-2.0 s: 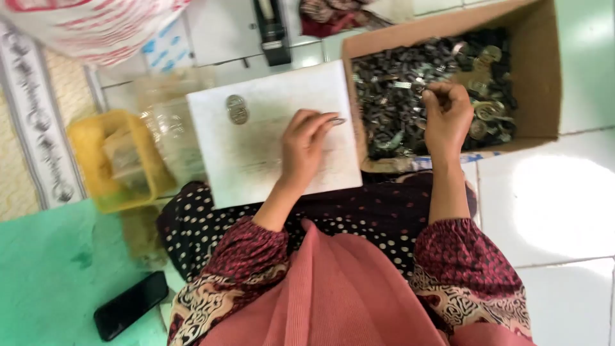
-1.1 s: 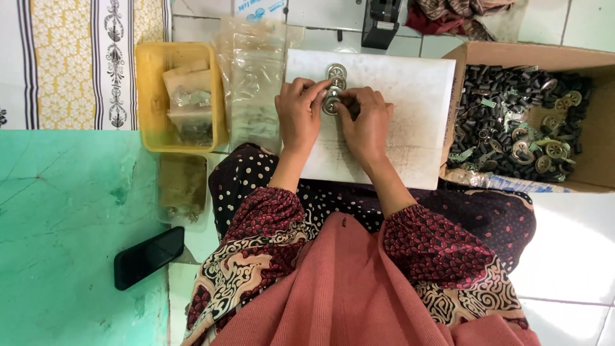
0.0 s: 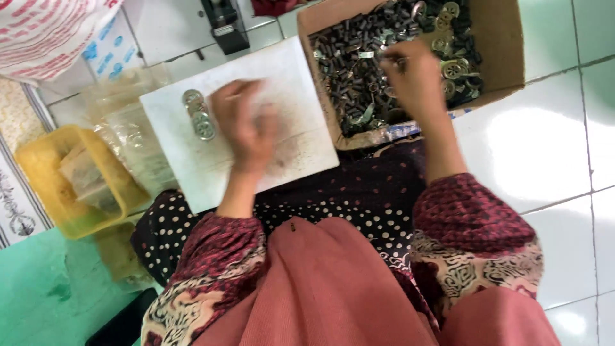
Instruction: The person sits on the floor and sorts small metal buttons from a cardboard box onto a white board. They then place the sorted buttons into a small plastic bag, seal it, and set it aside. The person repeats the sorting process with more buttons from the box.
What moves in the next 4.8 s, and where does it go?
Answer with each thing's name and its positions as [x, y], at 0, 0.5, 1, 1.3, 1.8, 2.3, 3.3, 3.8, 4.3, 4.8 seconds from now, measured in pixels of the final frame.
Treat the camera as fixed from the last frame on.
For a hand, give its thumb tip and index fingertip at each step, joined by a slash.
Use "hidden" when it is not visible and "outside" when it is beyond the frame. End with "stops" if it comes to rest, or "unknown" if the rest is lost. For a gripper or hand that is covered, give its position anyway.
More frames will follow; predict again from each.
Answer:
round metal button: hidden hidden [385, 87] [392, 94] [370, 93] [210, 147] [185, 148] [191, 127] [211, 107] [211, 108]
round metal button: hidden hidden [412, 74] [409, 78] [429, 58] [261, 104] [221, 112] [205, 99] stops
left hand: [268, 103]/[263, 82] [383, 101]/[394, 90] [387, 74]/[395, 62] [399, 84]/[400, 77] [373, 84]/[378, 73] [194, 154]/[192, 152] [171, 156]/[159, 145] [173, 133]/[164, 122] [196, 132]/[173, 119] [194, 134]/[177, 122]
right hand: [383, 64]/[384, 53] [410, 84]/[416, 83] [426, 69]/[425, 62] [421, 69]/[419, 66] [435, 56]/[435, 51] [260, 106]/[254, 97] [209, 112]/[203, 105] [187, 91]/[184, 88] [203, 103]/[194, 98] [205, 98]/[204, 91]

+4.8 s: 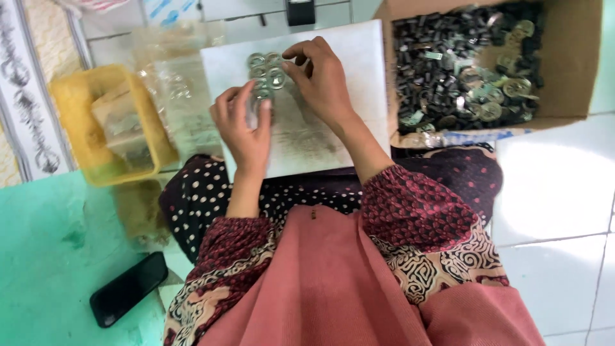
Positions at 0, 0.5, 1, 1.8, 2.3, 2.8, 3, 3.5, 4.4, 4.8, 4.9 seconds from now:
round metal button: hidden hidden [478, 105] [470, 103] [458, 95] [276, 87] [280, 85] stops
round metal button: hidden hidden hidden hidden [498, 85] [414, 70] [319, 99] [284, 95] stops
left hand: [268, 98]/[253, 82] [454, 126]/[461, 103] [472, 110]/[469, 88] [472, 110]/[474, 97] [468, 94]/[473, 80] [273, 86]/[272, 76] [274, 82]/[272, 75] [262, 87]/[264, 79] [493, 100]/[499, 77] [469, 97]/[475, 95] [472, 101]/[480, 94]
right hand: [284, 63]/[285, 56] [502, 101]/[505, 85] [480, 104]/[480, 96] [490, 97]/[494, 90] [507, 80]/[512, 76] [422, 75]/[425, 66] [320, 99]/[321, 89] [283, 91]/[281, 83] [515, 95]/[528, 73] [500, 99]/[514, 79] [498, 100]/[510, 84]

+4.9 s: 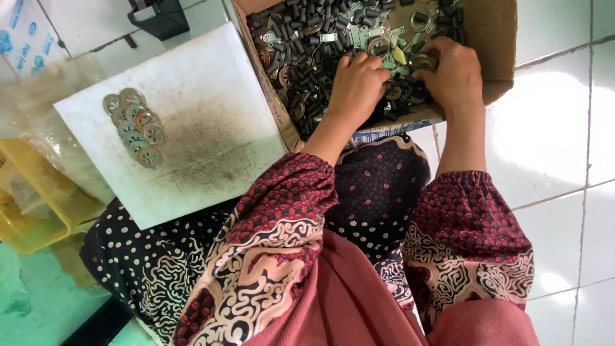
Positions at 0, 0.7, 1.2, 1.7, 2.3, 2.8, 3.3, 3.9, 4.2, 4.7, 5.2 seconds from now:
round metal button: [423, 62] [410, 60] [318, 118] [219, 138] [166, 144] [163, 157] [158, 151] stops
round metal button: hidden [346, 87] [299, 115] [175, 169] [156, 174] [158, 174] [171, 176] [171, 163] stops
round metal button: hidden hidden hidden hidden [153, 180] [151, 180] [163, 183] [157, 167] stops
left hand: [382, 86]/[389, 76] [338, 100]/[346, 88] [288, 135]/[290, 116] [147, 200]/[140, 188] [126, 201]/[121, 193] [127, 201]/[122, 194] [125, 208]/[123, 196] [130, 191]/[113, 187] [116, 199]/[103, 189] [134, 197]/[102, 193] [136, 198]/[107, 191]
right hand: [416, 75]/[425, 54] [415, 60]/[411, 52] [309, 133]/[306, 120] [201, 152]/[197, 140] [146, 155]/[139, 144] [135, 168]/[132, 162] [152, 197]/[147, 187] [149, 182]/[144, 176] [148, 183]/[145, 178] [159, 183]/[156, 168] [157, 186]/[150, 169]

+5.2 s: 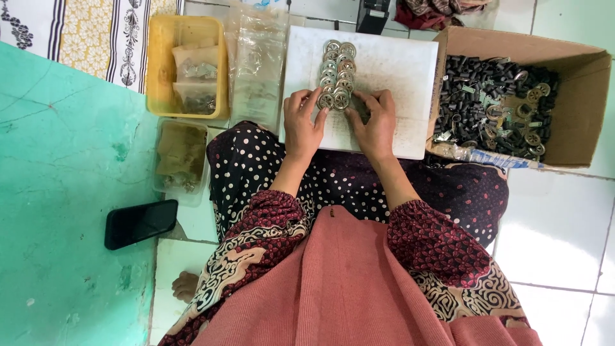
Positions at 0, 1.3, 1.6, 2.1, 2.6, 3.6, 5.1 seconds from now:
clear plastic bag: hidden [241, 47] [242, 58] [230, 63] [249, 110] [372, 249] [283, 131]
left hand: [324, 107]/[320, 89] [244, 90]/[247, 82] [236, 87]/[242, 80] [237, 89]/[251, 82] [224, 90]/[242, 95] [355, 222]/[360, 191] [263, 131]/[262, 122]
right hand: [348, 106]/[357, 91] [272, 57]/[266, 45] [256, 65]/[247, 38] [252, 58]/[249, 54] [267, 140]/[262, 139] [385, 203]/[386, 199] [295, 117]/[285, 119]

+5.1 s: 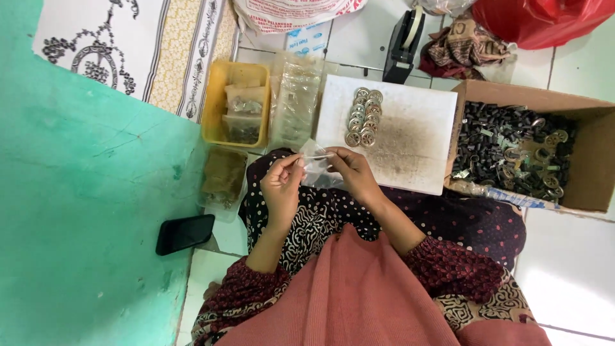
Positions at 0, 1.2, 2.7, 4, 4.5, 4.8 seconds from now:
clear plastic bag: [319, 165] [332, 163] [336, 153] [356, 157] [362, 142] [371, 137]
left hand: [302, 164]/[302, 156] [315, 162]/[303, 148] [299, 146]/[305, 147] [344, 151]/[334, 149] [343, 137]/[349, 138] [351, 134]/[363, 140]
right hand: [329, 154]/[320, 154] [365, 146]/[367, 130] [358, 141]/[361, 129] [355, 145]/[356, 139] [374, 137]/[382, 118] [381, 132]/[381, 124]

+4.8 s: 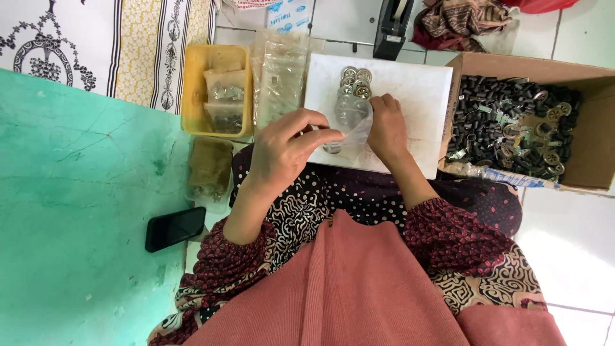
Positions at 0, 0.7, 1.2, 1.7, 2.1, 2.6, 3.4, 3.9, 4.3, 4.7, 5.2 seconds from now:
clear plastic bag: [348, 133] [343, 148] [331, 132] [332, 131] [332, 141] [332, 139] [331, 132] [360, 127] [355, 146] [345, 133] [340, 125]
left hand: [328, 129]/[340, 135] [338, 135]/[342, 136] [312, 132]/[326, 137] [314, 131]/[330, 137] [330, 137]/[334, 135] [322, 136]/[330, 144] [320, 131]/[334, 138] [346, 137]/[357, 146] [349, 144]/[354, 150] [330, 142]/[346, 147] [322, 137]/[339, 142]
right hand: [370, 117]/[369, 108] [354, 134]/[344, 125] [353, 108]/[349, 103] [354, 108]/[349, 105] [337, 117]/[339, 101] [360, 93]/[362, 84] [358, 128]/[355, 105] [376, 115]/[377, 101] [361, 123]/[361, 118] [373, 92]/[375, 79] [359, 110]/[359, 96]

